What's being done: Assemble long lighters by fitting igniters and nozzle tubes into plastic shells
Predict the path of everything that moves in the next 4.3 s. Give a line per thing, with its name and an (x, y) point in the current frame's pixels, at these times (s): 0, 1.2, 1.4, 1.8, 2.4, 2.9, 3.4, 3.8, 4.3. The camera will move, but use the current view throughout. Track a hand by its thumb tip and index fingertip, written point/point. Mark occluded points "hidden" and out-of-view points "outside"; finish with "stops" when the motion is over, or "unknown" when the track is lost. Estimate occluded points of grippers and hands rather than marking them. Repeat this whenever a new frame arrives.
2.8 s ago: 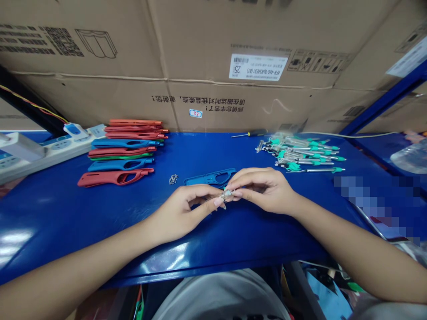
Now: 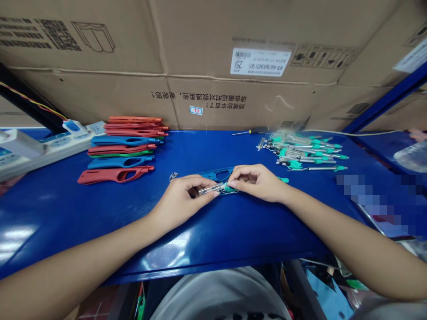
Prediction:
right hand: (228, 187)/(229, 187) (228, 188)/(230, 188) (227, 188)/(230, 188) (227, 189)/(230, 192) (232, 171)/(229, 177) (231, 173)/(231, 178) (233, 196)/(220, 194) (235, 200)/(219, 196) (235, 203)/(220, 199)

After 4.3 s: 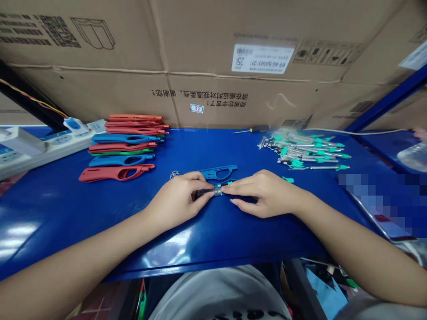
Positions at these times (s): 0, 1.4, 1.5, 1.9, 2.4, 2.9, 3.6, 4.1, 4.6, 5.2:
green igniter with metal nozzle tube: (222, 190) (227, 187) (228, 187) (232, 187) stops
left hand: (212, 193)/(217, 191) (211, 193)/(213, 193) (211, 193)/(212, 194) (211, 192)/(213, 193) (211, 192)/(214, 191) (214, 195)/(217, 187) (221, 216)/(235, 192) (221, 214)/(235, 191) stops
right hand: (236, 202)/(221, 197) (238, 202)/(226, 195) (238, 204)/(226, 196) (240, 193)/(232, 185) (243, 188)/(241, 191) (243, 185)/(240, 190) stops

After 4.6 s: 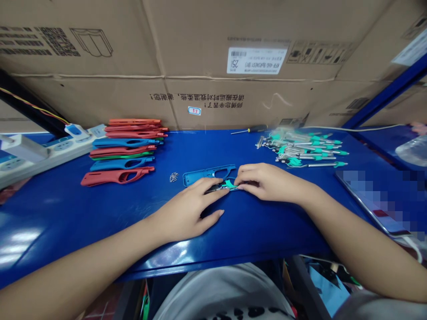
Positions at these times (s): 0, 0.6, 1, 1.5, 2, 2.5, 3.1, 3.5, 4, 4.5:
blue lighter shell half: (209, 173) (209, 173) (209, 173) (209, 173) (209, 173) (209, 173) (209, 173) (219, 173) (220, 162) (216, 182)
left hand: (221, 213)/(233, 191) (220, 211)/(232, 190) (221, 211)/(231, 190) (221, 211)/(231, 191) (221, 210)/(231, 192) (221, 211)/(231, 192) (222, 212)/(233, 193) (213, 192)/(222, 181) (209, 182)/(216, 166) (207, 187)/(216, 174)
right hand: (240, 187)/(236, 191) (241, 187)/(236, 191) (241, 187)/(236, 190) (241, 185)/(238, 191) (243, 185)/(238, 191) (250, 182)/(245, 183) (242, 174)/(230, 173) (248, 172)/(240, 174) (240, 163)/(243, 164) (236, 179)/(224, 166)

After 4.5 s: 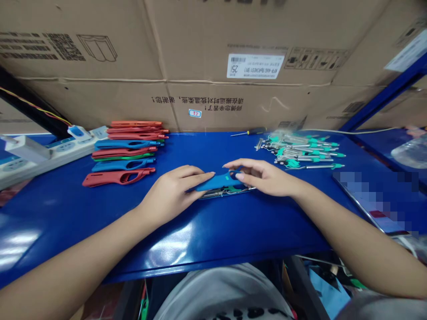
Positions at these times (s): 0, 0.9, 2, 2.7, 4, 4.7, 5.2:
blue lighter shell half: (216, 182) (219, 189) (220, 188) (219, 178) (214, 185) (209, 172) (210, 174)
blue lighter shell half: (223, 193) (220, 194) (220, 192) (219, 180) (215, 189) (209, 175) (210, 177)
green igniter with metal nozzle tube: (231, 190) (231, 187) (232, 185) hidden (223, 183) (228, 167) (228, 169)
left hand: (207, 188)/(215, 175) (211, 199)/(214, 188) (208, 197)/(215, 185) (207, 185)/(209, 179) (215, 194)/(220, 182) (206, 180)/(209, 172) (206, 181)/(210, 172)
right hand: (236, 180)/(224, 167) (230, 199)/(225, 184) (234, 194)/(224, 182) (236, 184)/(233, 178) (229, 188)/(219, 179) (250, 171)/(241, 153) (247, 167)/(247, 165)

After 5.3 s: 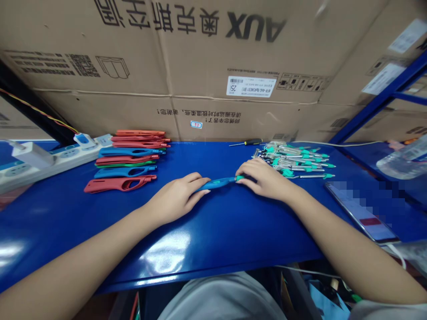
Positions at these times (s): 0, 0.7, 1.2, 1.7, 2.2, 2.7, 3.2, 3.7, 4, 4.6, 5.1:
blue lighter shell half: (212, 184) (208, 187) (211, 197) (212, 192) (216, 190) (219, 193) (224, 196) (233, 201) (231, 200) (226, 199) (226, 200)
blue lighter shell half: (213, 187) (208, 189) (211, 199) (213, 195) (216, 194) (219, 197) (224, 200) (232, 205) (231, 204) (226, 203) (226, 203)
green igniter with metal nozzle tube: (227, 181) (219, 188) (231, 193) (230, 190) (227, 189) (229, 192) (234, 194) (242, 200) (242, 197) (257, 188) (256, 188)
black and yellow screwdriver: (246, 143) (246, 143) (246, 143) (246, 143) (246, 143) (246, 143) (246, 143) (244, 142) (218, 141) (195, 181) (192, 184)
left hand: (208, 192)/(212, 182) (212, 193)/(206, 200) (211, 203)/(212, 198) (212, 199)/(213, 191) (208, 198)/(214, 184) (211, 201)/(216, 188) (213, 206)/(222, 191) (217, 214)/(230, 202) (218, 213)/(228, 200) (216, 212)/(224, 205) (216, 213)/(224, 206)
right hand: (239, 181)/(238, 179) (235, 188)/(232, 183) (233, 194)/(231, 196) (232, 192)/(233, 194) (241, 188)/(244, 186) (252, 161)/(250, 158) (256, 146)/(255, 138) (253, 143)/(252, 141) (229, 150)/(227, 147) (210, 172)/(207, 176) (207, 174)/(204, 178)

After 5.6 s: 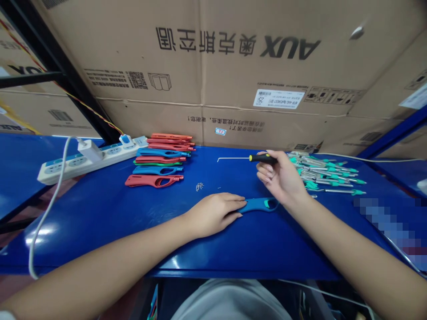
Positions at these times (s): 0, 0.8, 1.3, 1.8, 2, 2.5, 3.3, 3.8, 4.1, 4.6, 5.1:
black and yellow screwdriver: (252, 158) (263, 160) (264, 160) (265, 160) (265, 161) (262, 163) (262, 164) (258, 168) (259, 169) (263, 171) (265, 172)
small silver screw: (218, 160) (232, 160) (232, 159) (232, 160) (231, 161) (230, 163) (229, 166) (228, 174) (229, 178) (232, 183) (236, 187)
left hand: (242, 215)/(250, 207) (217, 184)/(218, 184) (204, 184)/(203, 177) (204, 200)/(212, 171) (205, 197)/(212, 170) (211, 186)/(210, 162) (223, 173)/(223, 159) (232, 179)/(231, 175) (231, 179)/(228, 181) (233, 184)/(231, 186) (235, 187)/(234, 190)
right hand: (265, 152)/(260, 156) (275, 153)/(272, 158) (275, 154)/(276, 157) (275, 155)/(275, 158) (274, 155)/(275, 159) (272, 156)/(272, 160) (272, 156)/(273, 161) (269, 158)/(268, 162) (267, 158)/(267, 163) (271, 159)/(274, 161) (273, 160)/(277, 161)

